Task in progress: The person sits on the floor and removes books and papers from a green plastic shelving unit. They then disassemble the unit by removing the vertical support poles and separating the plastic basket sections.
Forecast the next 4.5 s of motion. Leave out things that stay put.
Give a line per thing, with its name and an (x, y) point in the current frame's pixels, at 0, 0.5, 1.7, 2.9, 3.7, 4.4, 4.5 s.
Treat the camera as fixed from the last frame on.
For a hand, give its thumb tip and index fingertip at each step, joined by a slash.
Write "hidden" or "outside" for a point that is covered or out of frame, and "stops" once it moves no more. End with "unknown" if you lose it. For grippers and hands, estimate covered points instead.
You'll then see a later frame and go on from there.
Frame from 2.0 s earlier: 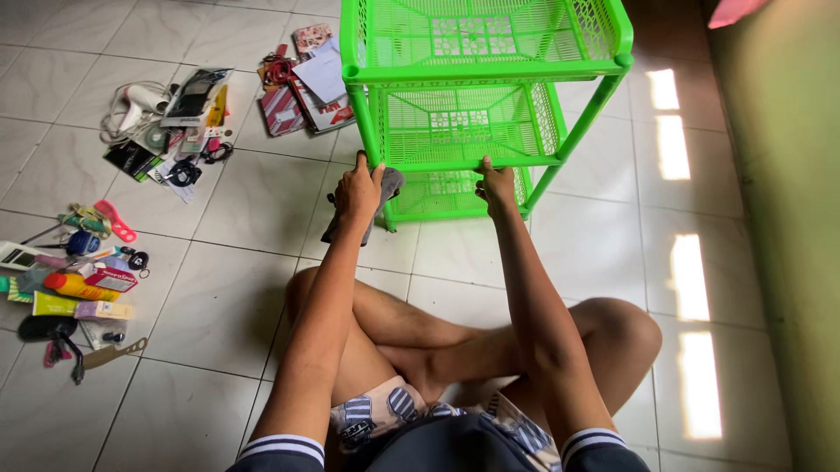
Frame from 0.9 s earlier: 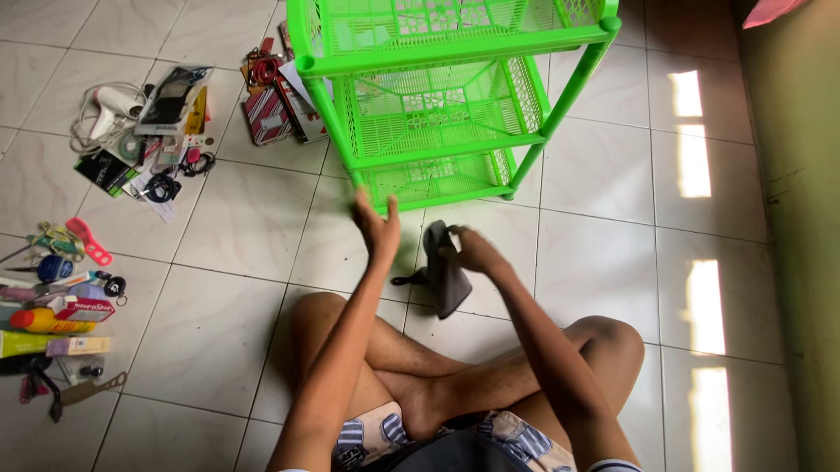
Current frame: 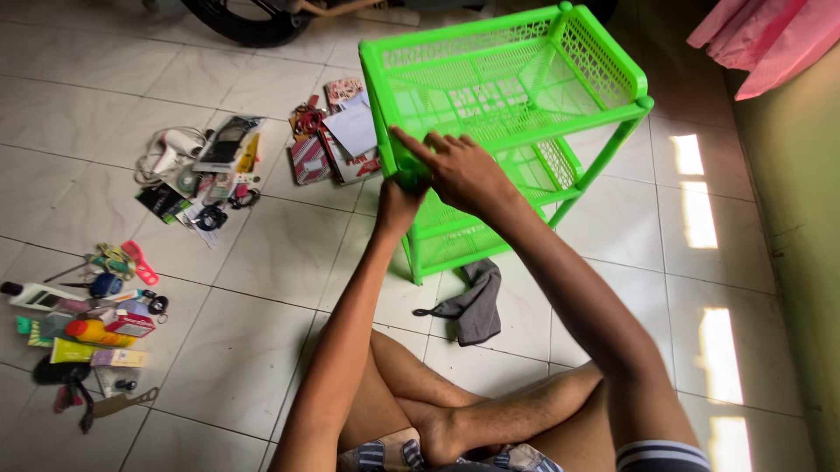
green plastic basket with corner caps: (499, 89) (503, 101) (451, 122) (421, 140) (478, 134) (504, 142) (521, 142)
green plastic basket with open corner sockets: (483, 184) (483, 201) (458, 217) (439, 227) (473, 214) (470, 233) (474, 238)
green plastic rack base with legs: (472, 239) (469, 250) (469, 253) (447, 260) (463, 251) (458, 253) (460, 264)
green plastic pole: (608, 152) (604, 180) (565, 210) (549, 234) (578, 232) hidden hidden
green plastic pole: (407, 186) (409, 187) (359, 213) (338, 224) (369, 216) hidden hidden
left hand: (432, 181)/(426, 181) (434, 185)/(426, 191) (609, 151)/(588, 144) (575, 61)/(547, 53) (335, 59)/(343, 38) (392, 86)/(388, 66) (396, 97)/(394, 84)
right hand: (430, 176)/(396, 124) (418, 168)/(385, 148) (556, 175)/(557, 186) (543, 108)/(535, 117) (440, 41)/(457, 7) (372, 62)/(398, 62) (378, 66)/(404, 67)

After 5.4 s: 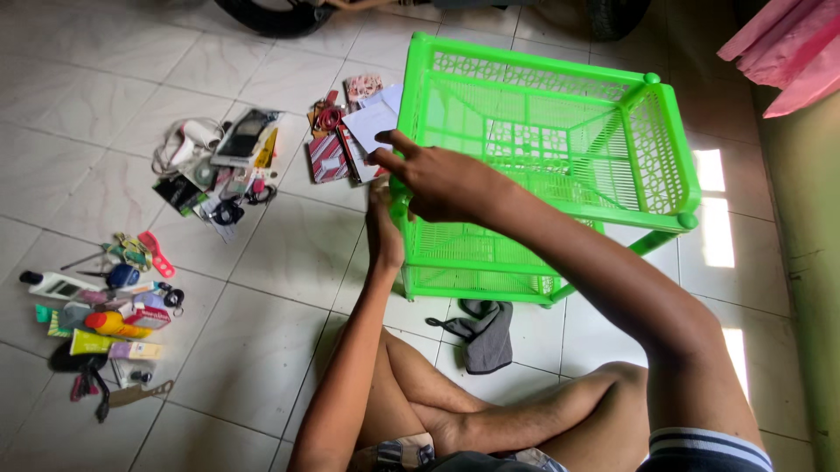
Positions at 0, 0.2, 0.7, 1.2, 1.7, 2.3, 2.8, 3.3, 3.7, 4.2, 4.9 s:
green plastic basket with corner caps: (538, 136) (550, 142) (528, 142) (534, 144) (510, 145) (544, 99) (613, 87) (688, 195) (631, 228) (632, 219) (632, 219)
green plastic basket with open corner sockets: (492, 244) (516, 249) (508, 237) (516, 236) (512, 229) (512, 229) (512, 229) (510, 208) (523, 175) (507, 181) (495, 190)
green plastic rack base with legs: (478, 281) (499, 291) (502, 289) (507, 288) (500, 285) (500, 285) (500, 285) (498, 276) (511, 243) (481, 250) (481, 250)
green plastic pole: (650, 244) (655, 256) (640, 256) (641, 250) (635, 246) (635, 246) (635, 246) (616, 223) (597, 214) (588, 225) (606, 205)
green plastic pole: hidden hidden hidden hidden hidden (669, 127) (669, 127) (617, 112) (601, 109) (582, 122) (582, 122)
green plastic pole: hidden hidden (401, 237) (408, 235) (408, 238) (408, 238) (408, 238) (386, 220) (410, 195) (394, 180) (394, 180)
green plastic pole: hidden hidden hidden hidden hidden (437, 130) (437, 130) (415, 117) (429, 96) (408, 93) (408, 93)
left hand: (370, 196)/(391, 179) (417, 188)/(386, 152) (397, 170)/(397, 155) (394, 173)/(397, 158) (394, 172)/(394, 158) (381, 167)/(384, 152) (421, 217)/(392, 183) (409, 210)/(406, 230) (514, 229)/(504, 209) (502, 225)/(491, 227) (585, 251)/(589, 215)
right hand: (418, 212)/(380, 165) (435, 229)/(405, 161) (638, 227)/(645, 212) (683, 207)/(657, 204) (622, 102)/(617, 93) (732, 58)/(703, 46) (804, 140)/(753, 131) (696, 252)/(682, 248) (622, 273)/(630, 278) (630, 252)/(643, 252) (595, 186)/(596, 201)

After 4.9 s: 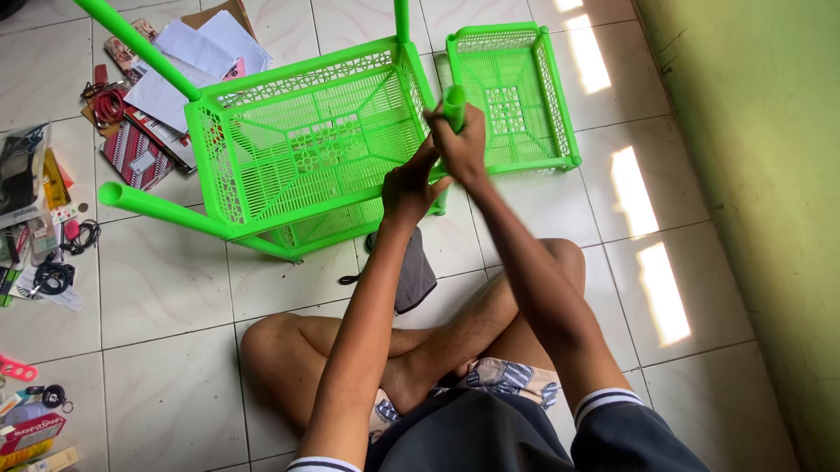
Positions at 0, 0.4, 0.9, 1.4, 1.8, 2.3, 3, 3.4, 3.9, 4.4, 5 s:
green plastic basket with open corner sockets: (322, 144) (326, 145) (319, 135) (322, 112) (320, 123) (325, 149) (316, 152) (317, 138) (307, 129) (303, 171) (374, 170)
green plastic rack base with legs: (348, 226) (348, 226) (348, 226) (348, 226) (348, 226) (348, 226) (348, 226) (348, 226) (347, 237) (346, 251) (361, 272)
green plastic pole: (451, 128) (453, 139) (513, 108) (505, 142) (533, 146) stops
green plastic pole: (402, 18) (402, 18) (402, 18) (402, 18) (402, 18) outside outside (488, 54) (501, 142) stops
green plastic pole: (167, 211) (167, 211) (167, 211) (167, 211) (167, 211) (167, 211) (167, 211) (167, 211) (167, 211) (167, 211) (230, 227)
left hand: (450, 183)/(441, 141) (435, 175)/(436, 133) (451, 174)/(447, 124) (448, 162)/(442, 115) (441, 125)/(424, 99) (435, 74)/(407, 40) (428, 72)/(395, 42) (428, 56)/(402, 25) (418, 44)/(394, 16) (313, 222)/(301, 219) (286, 249)/(263, 229)
right hand: (430, 109)/(439, 125) (437, 136)/(450, 126) (532, 94)/(514, 99) (510, 139)/(510, 137) (476, 56)/(491, 47) outside outside (500, 62)/(504, 58) (488, 102)/(509, 94) (346, 84)/(348, 71) (159, 231)/(198, 235)

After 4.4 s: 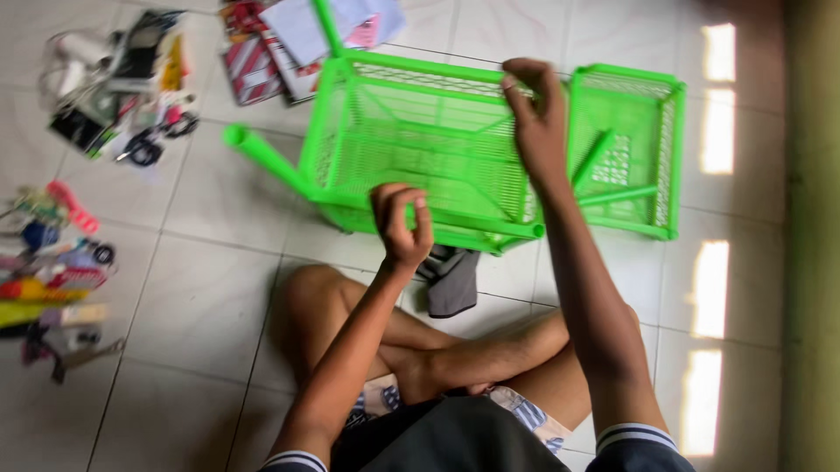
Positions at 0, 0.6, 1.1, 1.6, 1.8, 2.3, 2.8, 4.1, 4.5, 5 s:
green plastic basket with open corner sockets: (427, 144) (481, 164) (479, 165) (474, 161) (481, 157) (459, 155) (452, 128) (493, 175) (487, 172) (485, 161)
green plastic rack base with legs: (427, 228) (448, 254) stops
green plastic pole: (270, 161) (344, 169) (344, 176) (343, 170) (354, 159) (501, 132) (611, 213) (615, 242) stops
green plastic pole: (325, 24) (325, 24) (325, 24) (325, 24) (325, 24) (325, 24) (325, 24) (359, 5) outside outside
left hand: (419, 193)/(410, 187) (371, 207)/(357, 181) (371, 211)/(358, 187) (369, 205)/(363, 184) (371, 202)/(357, 180) (419, 200)/(410, 180) (560, 197)/(570, 160) (386, 84)/(370, 60) (384, 81)/(363, 55) (377, 81)/(362, 57)
right hand: (505, 81)/(508, 69) (295, 153)/(322, 168) (301, 187)/(333, 165) (304, 188)/(339, 160) (323, 145)/(338, 148) (546, 98)/(517, 82) (623, 202)/(617, 205) outside outside outside

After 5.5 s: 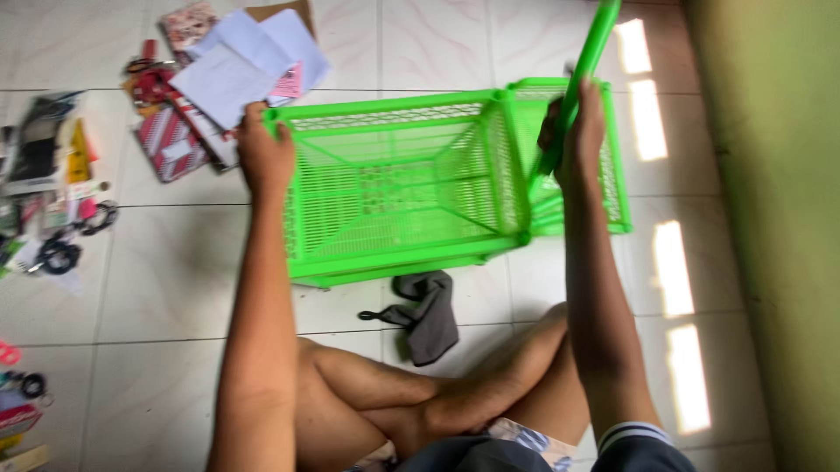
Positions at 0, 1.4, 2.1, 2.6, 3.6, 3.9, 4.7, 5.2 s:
green plastic pole: (576, 89) (558, 183) stops
left hand: (281, 125)/(264, 108) (292, 215)/(288, 221) (291, 215)/(290, 220) (290, 213)/(287, 219) (285, 264)/(296, 243) (352, 287)/(317, 260) (341, 271)/(333, 264) (341, 272)/(338, 271)
right hand: (588, 83)/(567, 77) (503, 208)/(508, 189) (502, 209)/(507, 191) (502, 210)/(506, 192) (500, 207)/(505, 190) (504, 206)/(510, 191) (332, 288)/(291, 282) (320, 284)/(299, 276)

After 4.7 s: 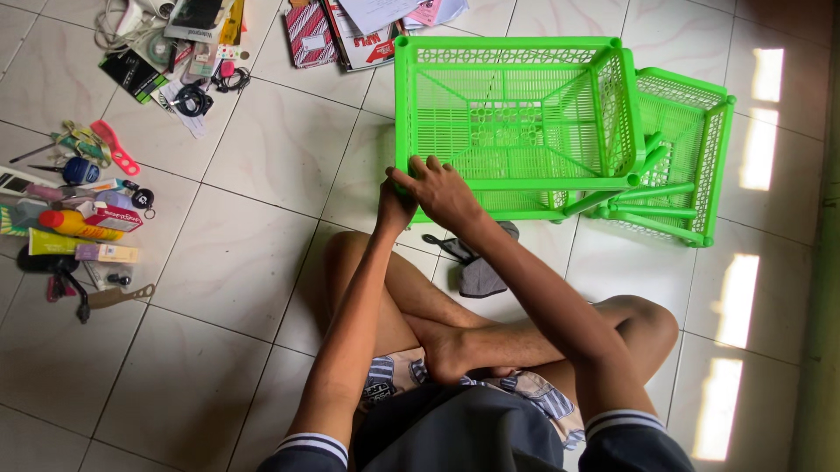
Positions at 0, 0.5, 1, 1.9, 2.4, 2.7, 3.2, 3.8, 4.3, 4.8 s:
green plastic basket with open corner sockets: (512, 115) (513, 116) (512, 118) (469, 114) (463, 126) (464, 132) (446, 139) (466, 135) (477, 152) (495, 141)
green plastic rack base with legs: (505, 199) (505, 199) (505, 199) (505, 199) (446, 216) (463, 223) (436, 234) (444, 230) (452, 225) (452, 211)
left hand: (418, 188)/(413, 180) (419, 187)/(416, 186) (389, 207)/(373, 184) (612, 179)/(608, 161) (612, 177)/(600, 139) (600, 78)/(576, 41) (594, 60)/(573, 53) outside (353, 71)/(368, 73) (385, 63)/(386, 73)
right hand: (419, 188)/(390, 167) (412, 178)/(396, 165) (593, 181)/(652, 149) (554, 183)/(561, 180) (567, 207)/(556, 197) (573, 129)/(582, 114) (546, 82)/(543, 81) (622, 38)/(634, 21) (347, 60)/(386, 16) (356, 62)/(384, 46)

